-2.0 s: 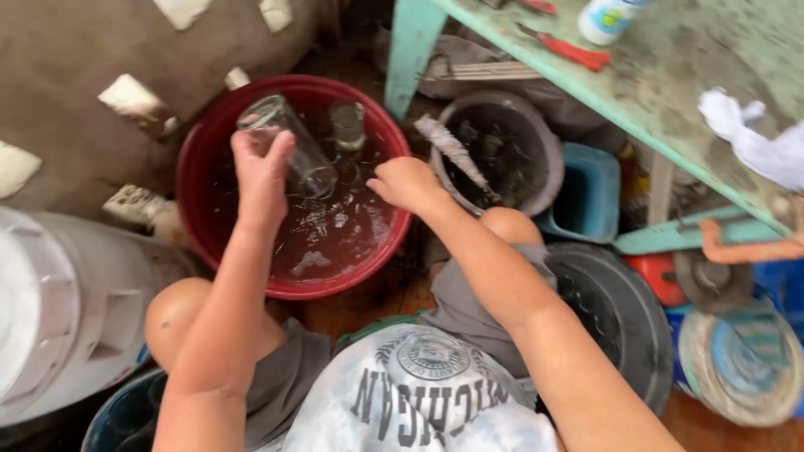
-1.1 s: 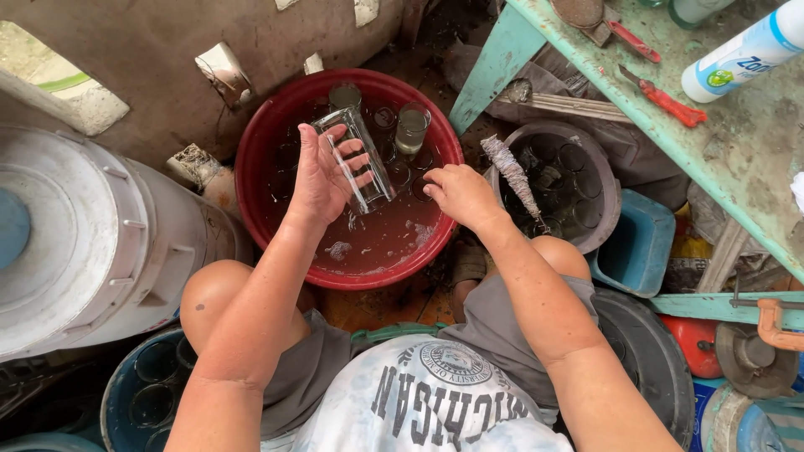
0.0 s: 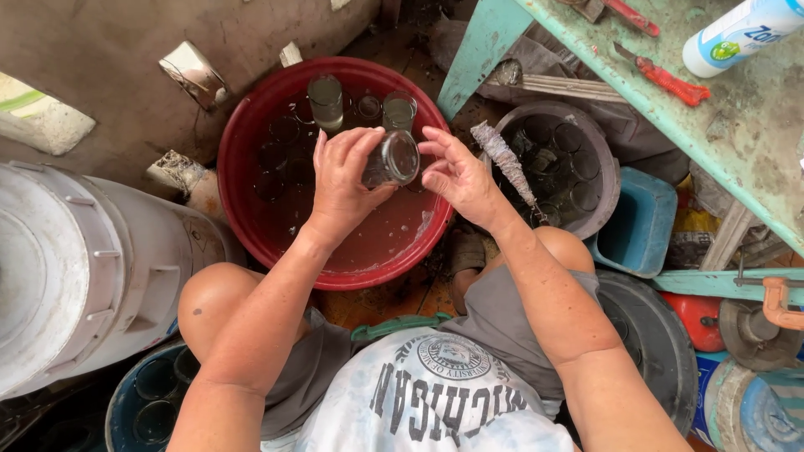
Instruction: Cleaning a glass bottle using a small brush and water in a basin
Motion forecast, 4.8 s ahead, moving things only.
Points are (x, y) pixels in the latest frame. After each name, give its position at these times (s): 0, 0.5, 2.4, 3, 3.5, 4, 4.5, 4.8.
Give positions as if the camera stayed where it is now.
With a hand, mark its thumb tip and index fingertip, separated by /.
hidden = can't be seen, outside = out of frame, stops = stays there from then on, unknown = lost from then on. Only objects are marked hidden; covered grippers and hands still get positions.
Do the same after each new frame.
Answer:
clear drinking glass: (388, 159) (407, 171) hidden hidden hidden hidden hidden hidden
left hand: (398, 188)/(381, 131) (399, 197)/(404, 141) (336, 210)/(332, 173) (338, 211)/(342, 173) (349, 194)/(349, 190) (363, 195)/(350, 199) (353, 196)/(348, 195) (330, 195)/(332, 199)
right hand: (421, 177)/(425, 128) (402, 197)/(414, 142) (535, 339)/(542, 325) (537, 331)/(556, 319) (553, 326)/(563, 310) (646, 261)/(635, 274) (511, 152)/(513, 168) (482, 152)/(496, 178)

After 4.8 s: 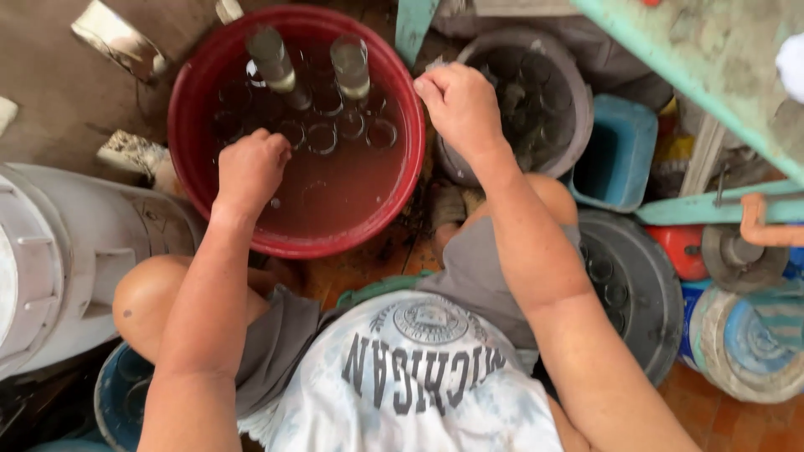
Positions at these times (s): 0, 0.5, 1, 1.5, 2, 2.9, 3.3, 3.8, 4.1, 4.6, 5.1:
clear drinking glass with label residue: (381, 133) (381, 133) (381, 133) (381, 133) (381, 133) (374, 148) (350, 168) (349, 185) (345, 186) (343, 193) (326, 180)
left hand: (278, 152)/(281, 155) (315, 179)/(314, 174) (323, 186)/(309, 187) (312, 199)/(307, 191) (313, 216)/(292, 196) (364, 173)/(375, 169) (363, 180)/(362, 180) (325, 181)/(329, 181) (322, 177)/(322, 183) (315, 163)/(316, 158) (317, 144)/(315, 151)
right hand: (421, 82)/(440, 109) (474, 55)/(471, 26) (459, 73)/(459, 53) (460, 62)/(463, 42) (448, 64)/(451, 45) (460, 61)/(462, 51) (435, 83)/(439, 68) (397, 133)/(396, 120) (361, 198)/(350, 153) (326, 218)/(333, 170) (329, 172)/(337, 156)

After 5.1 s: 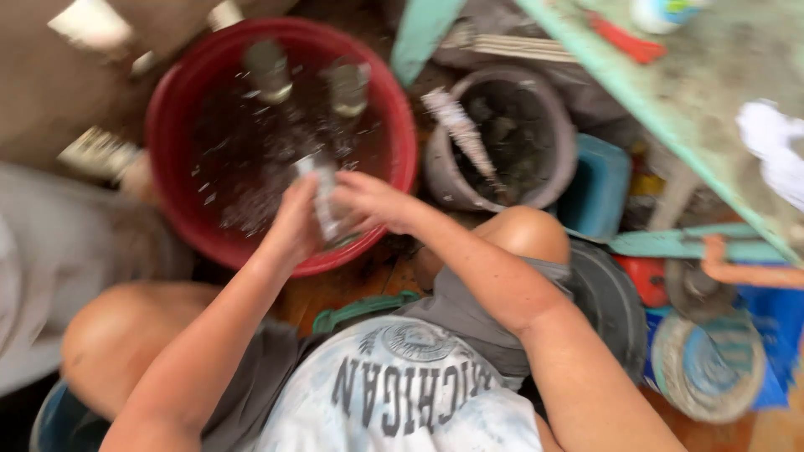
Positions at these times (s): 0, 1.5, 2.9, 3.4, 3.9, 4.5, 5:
clear drinking glass with label residue: (327, 198) (273, 165) (302, 164) (306, 164) (305, 159) (297, 152) (306, 159)
left hand: (324, 163)/(316, 168) (257, 140)/(297, 135) (298, 149)/(318, 144) (300, 153)/(314, 140) (299, 150)/(313, 137) (300, 145)/(315, 146) (303, 150)/(314, 137)
right hand: (332, 191)/(337, 174) (360, 159)/(342, 139) (366, 153)/(344, 145) (365, 160)/(345, 154) (358, 169)/(348, 178) (372, 153)/(350, 141) (355, 187)/(341, 189)

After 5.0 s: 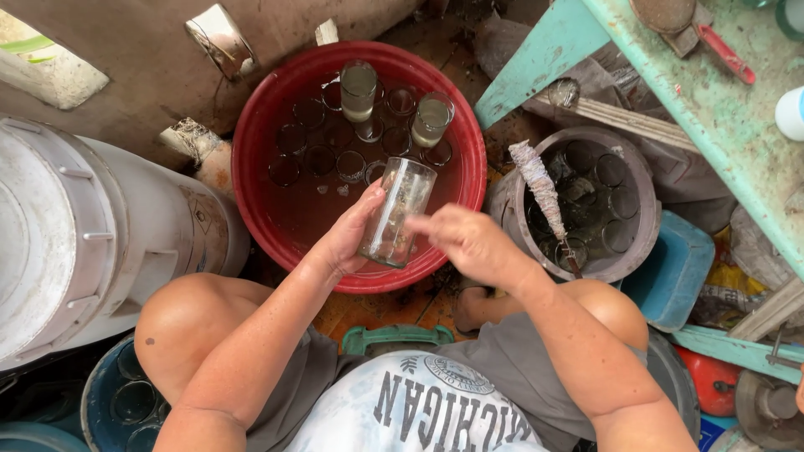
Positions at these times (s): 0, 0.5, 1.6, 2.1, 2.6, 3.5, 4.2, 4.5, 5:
left hand: (385, 190)/(394, 175) (385, 191)/(396, 176) (389, 188)/(395, 172) (393, 191)/(397, 173) (394, 192)/(404, 183) (390, 192)/(401, 179) (386, 188)/(405, 193) (386, 182)/(407, 182) (393, 189)/(403, 176)
right hand: (429, 237)/(415, 236) (434, 233)/(413, 230) (441, 220)/(440, 230) (443, 220)/(434, 232) (435, 234)/(434, 244) (432, 240)/(427, 250) (456, 201)/(443, 181) (444, 222)/(423, 220) (433, 238)/(411, 235)

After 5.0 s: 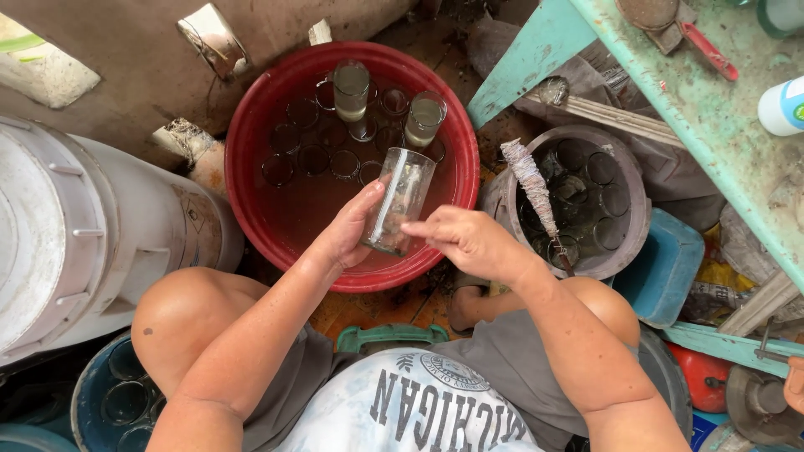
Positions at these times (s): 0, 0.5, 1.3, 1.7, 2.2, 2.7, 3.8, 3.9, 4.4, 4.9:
right hand: (427, 234)/(404, 232) (452, 198)/(436, 187) (448, 204)/(441, 210) (448, 205)/(439, 220) (457, 195)/(440, 177) (428, 237)/(399, 228) (441, 207)/(432, 214) (424, 246)/(405, 239) (455, 195)/(438, 176) (432, 228)/(408, 222)

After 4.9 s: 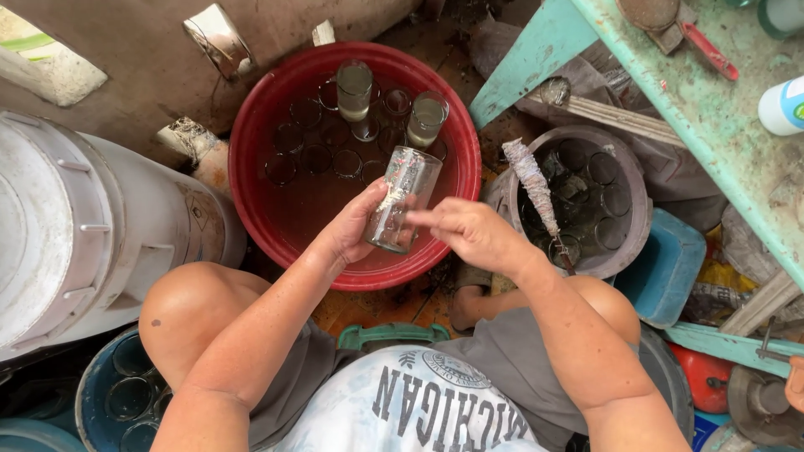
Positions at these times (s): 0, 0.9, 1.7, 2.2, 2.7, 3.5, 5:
right hand: (432, 225)/(408, 219) (452, 200)/(430, 186) (457, 195)/(440, 175) (457, 192)/(452, 198) (456, 196)/(442, 176) (442, 216)/(421, 217) (451, 197)/(440, 193)

